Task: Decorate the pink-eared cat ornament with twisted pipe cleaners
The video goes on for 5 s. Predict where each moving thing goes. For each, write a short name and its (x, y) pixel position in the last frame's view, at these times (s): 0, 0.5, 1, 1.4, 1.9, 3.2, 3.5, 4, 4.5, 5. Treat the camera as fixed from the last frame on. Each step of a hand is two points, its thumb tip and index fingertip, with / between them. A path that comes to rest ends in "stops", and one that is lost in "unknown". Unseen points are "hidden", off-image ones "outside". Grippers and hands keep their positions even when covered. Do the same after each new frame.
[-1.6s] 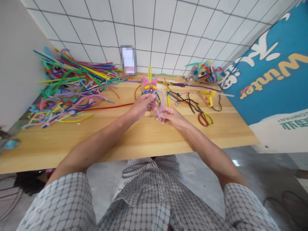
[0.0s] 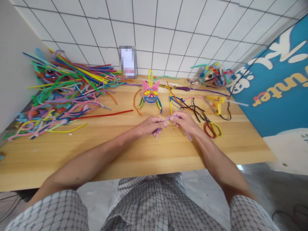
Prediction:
light purple pipe cleaner: (170, 117) (176, 111) (178, 110) (178, 108) (172, 107) (153, 94) (157, 94) (151, 98) stops
left hand: (168, 125)/(166, 128) (169, 128)/(167, 131) (167, 131)/(165, 131) (165, 129)/(163, 131) (173, 132)/(170, 136) (163, 118)/(162, 123) (164, 119)/(163, 123) (163, 120)/(160, 120) stops
right hand: (168, 118)/(170, 121) (177, 109)/(177, 114) (178, 108)/(178, 114) (180, 105)/(177, 112) (173, 101)/(172, 111) (162, 118)/(164, 123) (163, 123)/(164, 126) stops

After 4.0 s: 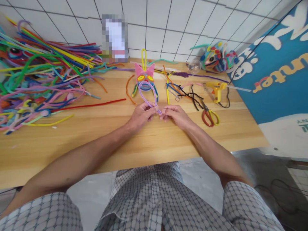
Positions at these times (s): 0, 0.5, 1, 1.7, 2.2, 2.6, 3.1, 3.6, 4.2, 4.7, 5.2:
light purple pipe cleaner: (145, 83) (143, 82) (142, 83) (143, 79) (147, 82) (144, 81) (146, 86) (138, 95) (145, 87) (143, 87) (142, 85)
left hand: (159, 109)/(156, 109) (159, 108)/(156, 108) (161, 108)/(157, 109) (161, 107)/(156, 108) (161, 109)/(158, 109) (161, 108)/(157, 109) (159, 112)/(158, 112) (161, 113)/(158, 113) (166, 118)/(165, 115) (164, 115)/(160, 114) (163, 111)/(159, 112)
right hand: (161, 112)/(160, 115) (159, 114)/(160, 115) (159, 114)/(161, 115) (159, 114)/(160, 115) (160, 113)/(160, 114) (160, 112)/(161, 115) (161, 116)/(163, 118) (162, 115)/(164, 116) (164, 117)/(166, 118) (162, 116)/(166, 118) (163, 114)/(165, 115)

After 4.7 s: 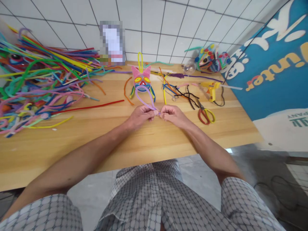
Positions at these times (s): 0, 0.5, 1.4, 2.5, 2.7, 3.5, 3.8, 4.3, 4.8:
light purple pipe cleaner: (140, 88) (139, 86) (139, 83) (144, 86) (144, 94) (149, 97) (150, 97) (150, 99) (149, 100)
left hand: (161, 114)/(157, 113) (160, 110)/(157, 111) (159, 110)/(156, 111) (158, 107)/(153, 110) (154, 102)/(149, 106) (138, 82)/(137, 87) (141, 83)/(139, 83) (141, 83)/(140, 86) (160, 112)/(159, 112)
right hand: (159, 116)/(163, 117) (160, 113)/(162, 114) (158, 113)/(160, 114) (156, 113)/(160, 121) (155, 114)/(159, 121) (163, 110)/(164, 117) (161, 112)/(163, 119) (160, 114)/(162, 121) (159, 114)/(162, 121)

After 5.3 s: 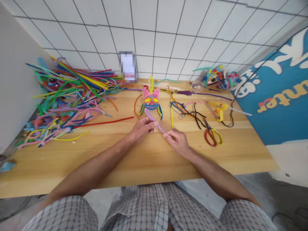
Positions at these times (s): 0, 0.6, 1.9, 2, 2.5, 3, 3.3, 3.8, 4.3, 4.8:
light purple pipe cleaner: (155, 122) (154, 122) (155, 123) (155, 125) (155, 123) (153, 127) (152, 132) (152, 135) (151, 123) (152, 129)
left hand: (159, 124)/(156, 125) (161, 127)/(158, 128) (151, 112)/(147, 117) (149, 112)/(146, 116) (150, 112)/(147, 115) (152, 115)/(152, 121) (149, 112)/(149, 120) (143, 113)/(145, 117) (160, 126)/(161, 130) (146, 115)/(150, 117)
right hand: (164, 134)/(167, 140) (164, 134)/(166, 140) (163, 135)/(166, 142) (163, 135)/(166, 142) (164, 136)/(166, 143) (161, 137)/(164, 144) (158, 140)/(161, 147) (157, 140)/(161, 147) (160, 136)/(163, 143) (158, 139)/(162, 146)

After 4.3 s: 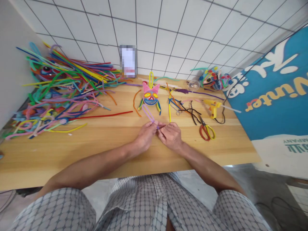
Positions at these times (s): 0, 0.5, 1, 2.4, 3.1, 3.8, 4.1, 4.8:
light purple pipe cleaner: (151, 117) (151, 122) (154, 134) (162, 131) (165, 128) (163, 120) (159, 118) (154, 110)
red and yellow handled scissors: (205, 128) (205, 128) (205, 128) (205, 128) (205, 128) (206, 130) (204, 128) (196, 126)
left hand: (160, 120)/(161, 124) (146, 109)/(150, 111) (168, 123)/(164, 129) (165, 134)/(162, 138) (165, 131)/(162, 135) (164, 121)/(163, 126) (159, 118)/(160, 123) (154, 110)/(154, 116)
right hand: (159, 129)/(162, 136) (158, 132)/(161, 139) (167, 126)/(163, 122) (161, 131)/(166, 136) (166, 127)/(170, 133) (209, 131)/(212, 128) (206, 130)/(208, 126) (201, 129)/(183, 121)

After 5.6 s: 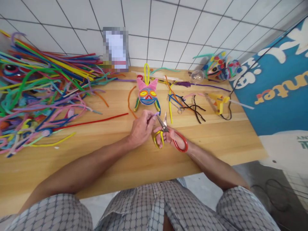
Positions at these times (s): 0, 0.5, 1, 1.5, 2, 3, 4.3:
light purple pipe cleaner: (155, 115) (159, 120) (161, 122) (162, 122) (159, 119) (159, 126) (151, 130)
red and yellow handled scissors: (167, 132) (168, 132) (169, 132) (170, 132) (179, 123) (212, 121) (212, 121)
short light purple pipe cleaner piece: hidden hidden hidden hidden hidden (162, 148) (184, 116)
left hand: (154, 118)/(154, 117) (159, 123)/(158, 122) (160, 125)/(159, 127) (160, 125)/(160, 127) (159, 121)/(158, 121) (162, 122)/(160, 122) (150, 130)/(153, 131)
right hand: (171, 130)/(155, 133) (174, 128)/(157, 131) (175, 127)/(161, 135) (174, 128)/(159, 134) (178, 123)/(173, 122) (158, 133)/(158, 126) (154, 132)/(153, 132)

